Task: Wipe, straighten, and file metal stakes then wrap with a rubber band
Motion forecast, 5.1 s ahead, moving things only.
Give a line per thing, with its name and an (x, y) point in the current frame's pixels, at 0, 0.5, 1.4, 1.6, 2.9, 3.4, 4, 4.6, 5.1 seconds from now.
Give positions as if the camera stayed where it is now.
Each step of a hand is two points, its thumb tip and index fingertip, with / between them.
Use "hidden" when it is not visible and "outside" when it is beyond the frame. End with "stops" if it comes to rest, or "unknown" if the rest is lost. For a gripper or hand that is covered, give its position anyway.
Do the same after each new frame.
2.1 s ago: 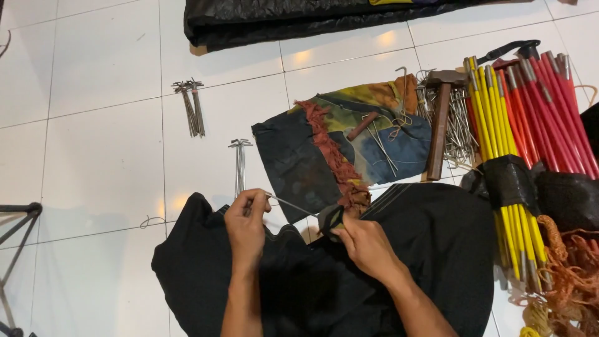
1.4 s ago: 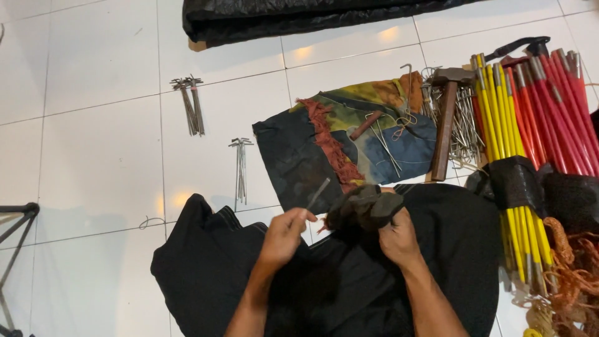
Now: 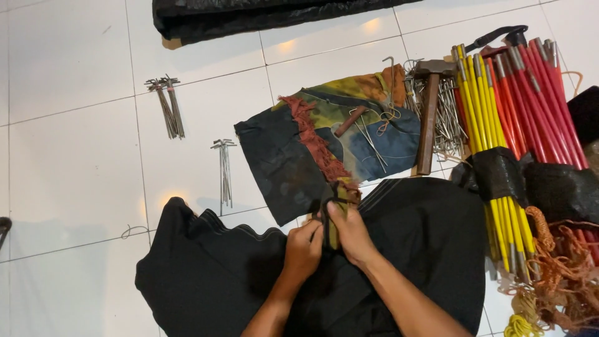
thin metal stake with hooked end: (320, 225) (333, 219) (290, 218) (290, 219) (291, 154) stops
olive-yellow rag with black trim: (335, 217) (352, 198) (327, 209) (308, 220) (404, 84) stops
hammer with wooden handle: (430, 112) (430, 112) (430, 112) (430, 112) (437, 106) (448, 102) (377, 129) (337, 163) (336, 159)
left hand: (321, 226)/(320, 238) (327, 229)/(332, 236) (295, 213)/(293, 206) (293, 212)/(296, 203) (272, 166)/(269, 167) (264, 169)/(266, 175) (269, 172)/(259, 169) (270, 168)/(263, 168) (273, 172)/(270, 175)
right hand: (331, 204)/(321, 214) (367, 179)/(347, 185) (317, 208)/(315, 208) (312, 231)/(314, 230) (422, 130)/(435, 128) (439, 122)/(432, 134) (376, 152)/(385, 161) (343, 181)/(356, 177) (343, 178)/(357, 172)

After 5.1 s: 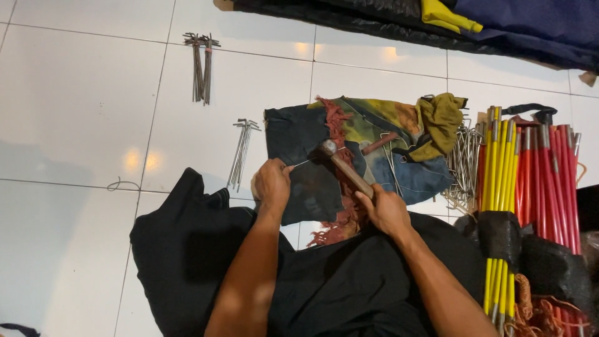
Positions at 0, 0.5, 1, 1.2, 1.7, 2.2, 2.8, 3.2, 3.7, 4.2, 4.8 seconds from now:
left hand: (289, 169)/(284, 170) (290, 169)/(284, 171) (290, 167)/(285, 169) (288, 167)/(283, 169) (288, 167)/(283, 168) (290, 167)/(284, 168) (290, 167)/(283, 168) (289, 165)/(281, 164) (283, 155)/(280, 161) (282, 159)/(282, 166) (282, 160)/(283, 166)

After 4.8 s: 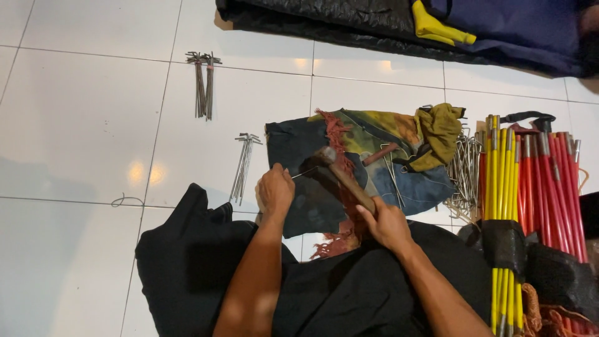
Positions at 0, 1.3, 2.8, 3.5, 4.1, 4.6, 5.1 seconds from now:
hammer with wooden handle: (352, 183) (343, 187) (343, 183) (346, 183) (358, 175) (345, 183) (333, 192)
right hand: (358, 208)/(371, 206) (355, 211)/(370, 209) (352, 208)/(368, 210) (352, 209)/(367, 211) (361, 203)/(377, 210) (354, 210)/(369, 212) (346, 217)/(362, 218)

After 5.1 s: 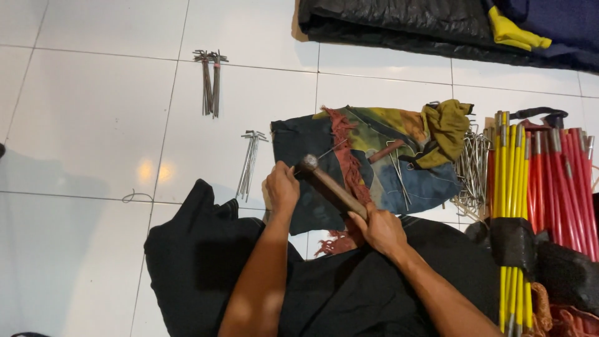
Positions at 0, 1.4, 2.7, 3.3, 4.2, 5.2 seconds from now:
hammer with wooden handle: (338, 190) (370, 171) (356, 176) (351, 177) (337, 183) (335, 183)
right hand: (350, 215)/(367, 217) (372, 196)/(381, 209) (362, 204)/(377, 207) (357, 206)/(372, 209) (351, 212)/(358, 209) (351, 215)/(362, 205)

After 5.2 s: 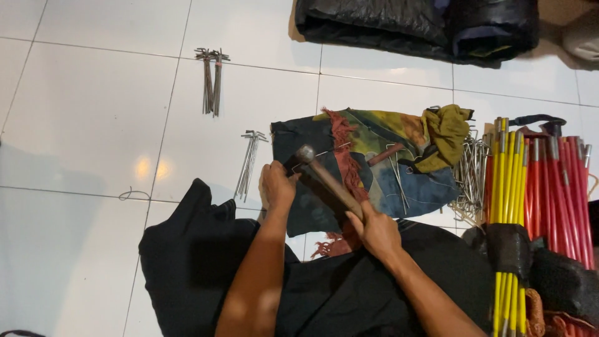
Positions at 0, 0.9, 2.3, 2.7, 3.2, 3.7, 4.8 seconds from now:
thin metal stake with hooked end: (318, 155) (321, 153) (322, 157) (328, 158) stops
hammer with wooden handle: (333, 184) (338, 180) (371, 170) (385, 171) (386, 173) (390, 173) (353, 195)
left hand: (296, 176)/(284, 173) (297, 176)/(284, 173) (296, 176)/(292, 173) (303, 179)/(300, 173) (299, 174)/(289, 171) (299, 175)/(288, 175) (303, 176)/(290, 176)
right hand: (349, 217)/(360, 207) (352, 212)/(364, 212) (377, 193)/(373, 203) (386, 184)/(373, 200) (378, 157)/(374, 165) (383, 176)/(386, 175) (345, 196)/(358, 194)

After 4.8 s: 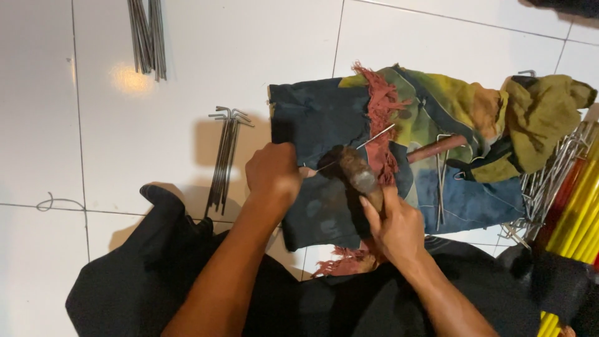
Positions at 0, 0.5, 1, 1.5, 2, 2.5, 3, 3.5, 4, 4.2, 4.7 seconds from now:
thin metal stake with hooked end: (348, 153) (353, 149) (350, 143) (342, 135) (342, 139) (350, 139) (355, 137) stops
hammer with wooden handle: (373, 198) (412, 179) (405, 189) (410, 185) (406, 182) (422, 179) (397, 188) (381, 191) (382, 192) (383, 194) (374, 195)
left hand: (308, 175)/(288, 171) (314, 176)/(311, 158) (310, 156)/(307, 149) (307, 146)/(304, 143) (301, 150)/(299, 142) (315, 154)/(309, 152) (315, 155)/(312, 157) stops
right hand: (363, 201)/(380, 197) (398, 174)/(408, 180) (389, 191)/(397, 187) (395, 187)/(398, 174) (394, 177)/(395, 172) (409, 175)/(413, 166) (385, 197)/(399, 173) (369, 193)/(384, 175) (367, 194)/(381, 173) (367, 197)/(384, 177) (362, 197)/(375, 176)

